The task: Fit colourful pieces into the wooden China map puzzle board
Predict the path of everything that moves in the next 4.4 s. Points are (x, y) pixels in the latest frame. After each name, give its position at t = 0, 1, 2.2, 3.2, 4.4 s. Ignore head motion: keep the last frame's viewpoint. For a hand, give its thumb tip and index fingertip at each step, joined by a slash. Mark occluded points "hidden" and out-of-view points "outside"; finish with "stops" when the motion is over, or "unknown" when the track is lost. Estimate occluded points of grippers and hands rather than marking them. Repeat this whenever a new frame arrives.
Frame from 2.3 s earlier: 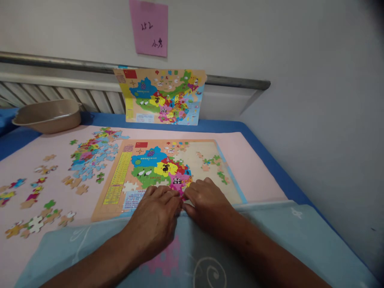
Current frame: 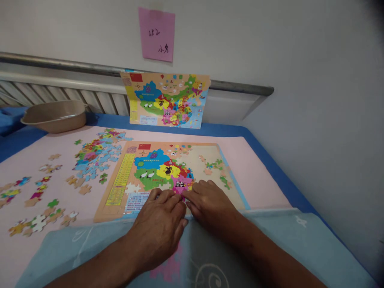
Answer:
pink and green jigsaw piece: (184, 198) (183, 199) (187, 205) (188, 204) (183, 202)
left hand: (184, 216)/(185, 213) (183, 225)/(186, 211) (189, 245)/(191, 223) (184, 238)/(188, 223) (179, 219)/(185, 221)
right hand: (187, 199)/(186, 200) (188, 199)/(185, 200) (189, 205)/(194, 209) (191, 201)/(193, 208) (189, 198)/(189, 206)

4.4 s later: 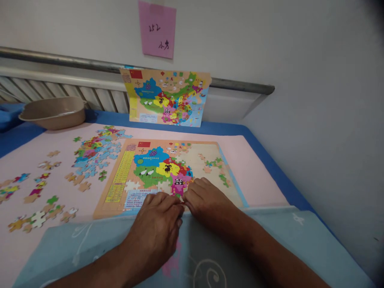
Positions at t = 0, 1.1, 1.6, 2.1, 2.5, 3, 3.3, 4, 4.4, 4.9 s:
left hand: (178, 216)/(184, 219) (180, 227)/(187, 220) (179, 221)/(184, 217) (180, 225)/(187, 218) (181, 225)/(186, 219) (186, 229)/(187, 215) (186, 228)/(187, 215) (192, 233)/(185, 215) (192, 237)/(188, 218) (192, 237)/(188, 220)
right hand: (188, 196)/(188, 204) (187, 204)/(189, 210) (189, 202)/(192, 205) (186, 200)/(190, 204) (186, 201)/(187, 205) (186, 201)/(188, 205) (186, 200)/(187, 203) (185, 201)/(187, 205) stops

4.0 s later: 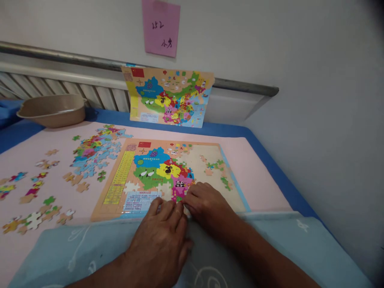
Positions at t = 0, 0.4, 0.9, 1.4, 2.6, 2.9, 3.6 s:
left hand: (193, 239)/(186, 219) (193, 243)/(189, 223) (193, 242)/(189, 224) (193, 240)/(189, 226) (190, 248)/(187, 221) (189, 245)/(187, 220) (188, 245)/(187, 222)
right hand: (186, 204)/(187, 208) (185, 201)/(188, 207) (183, 203)/(186, 207) (183, 202)/(186, 206) (198, 183)/(196, 187) (191, 192)/(189, 195) (182, 202)/(182, 204)

